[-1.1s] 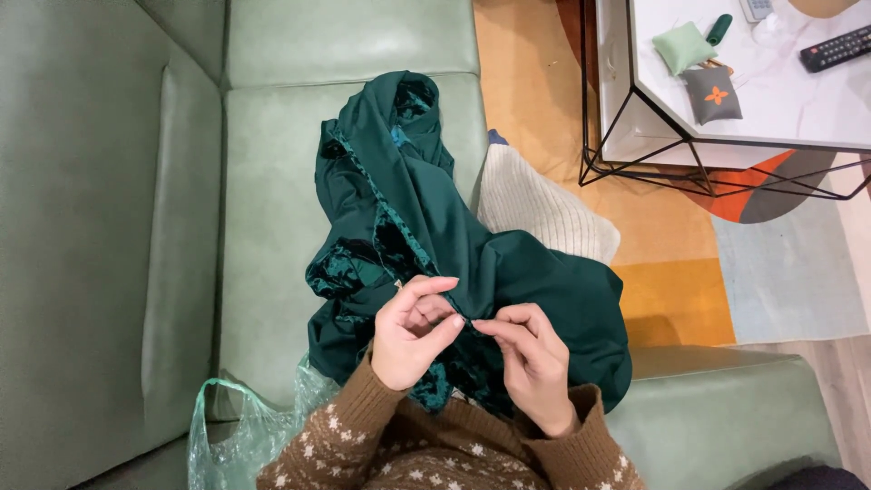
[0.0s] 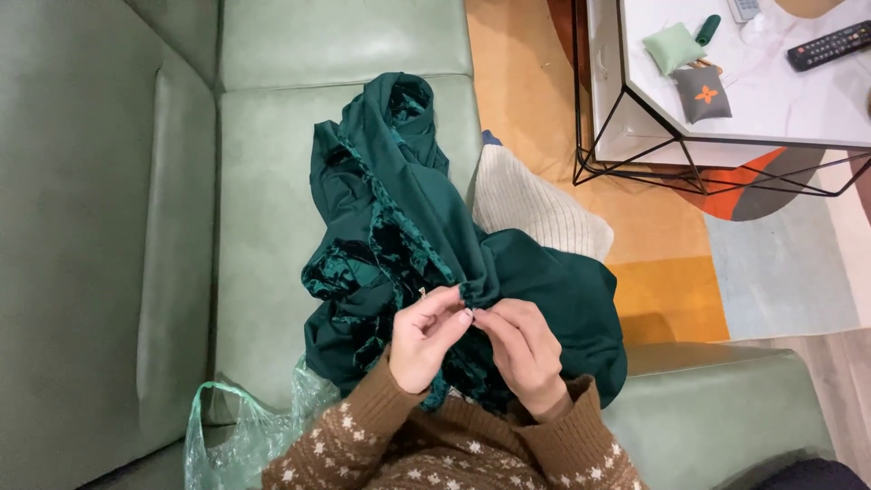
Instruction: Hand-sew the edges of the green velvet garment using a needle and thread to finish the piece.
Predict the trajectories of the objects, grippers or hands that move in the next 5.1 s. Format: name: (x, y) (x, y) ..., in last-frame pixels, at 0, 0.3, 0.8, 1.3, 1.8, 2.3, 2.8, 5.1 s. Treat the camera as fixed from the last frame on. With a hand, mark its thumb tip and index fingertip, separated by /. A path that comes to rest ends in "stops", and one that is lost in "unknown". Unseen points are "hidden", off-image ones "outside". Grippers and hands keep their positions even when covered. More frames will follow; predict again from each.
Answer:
green velvet garment: (433, 261) (434, 261) (454, 262) (456, 262) (456, 262) (458, 266) (458, 271) (539, 254)
sewing needle with thread: (471, 312) (485, 314) (637, 216) (684, 191) (692, 137) (686, 126) (658, 118) hidden
left hand: (466, 314)/(471, 287) (481, 307)/(489, 284) (526, 317)/(523, 279) (520, 315)/(527, 321) (505, 281)/(530, 313) (527, 309)/(518, 322) (537, 337)/(515, 349) (437, 34)/(456, 35)
right hand: (480, 320)/(479, 311) (492, 310)/(505, 306) (628, 228)/(626, 235) (688, 198)/(677, 202) (697, 139)/(701, 136) (707, 123)/(706, 125) (676, 119)/(671, 122) (739, 443)/(733, 452)

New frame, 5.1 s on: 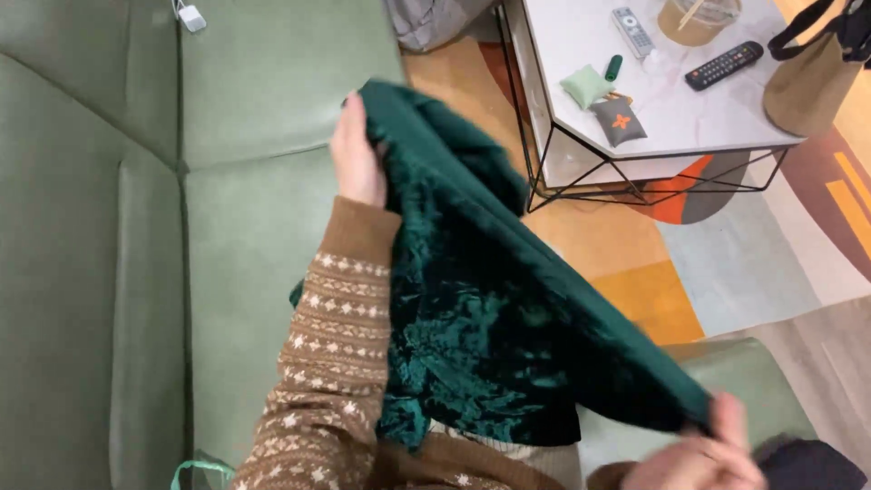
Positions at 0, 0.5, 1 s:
green velvet garment: (470, 279) (420, 304) (420, 309)
left hand: (356, 103)/(374, 101) (448, 327)/(456, 317) (460, 349)/(453, 320)
right hand: (672, 425)/(666, 435) (584, 421)/(577, 427) (547, 403)/(541, 406)

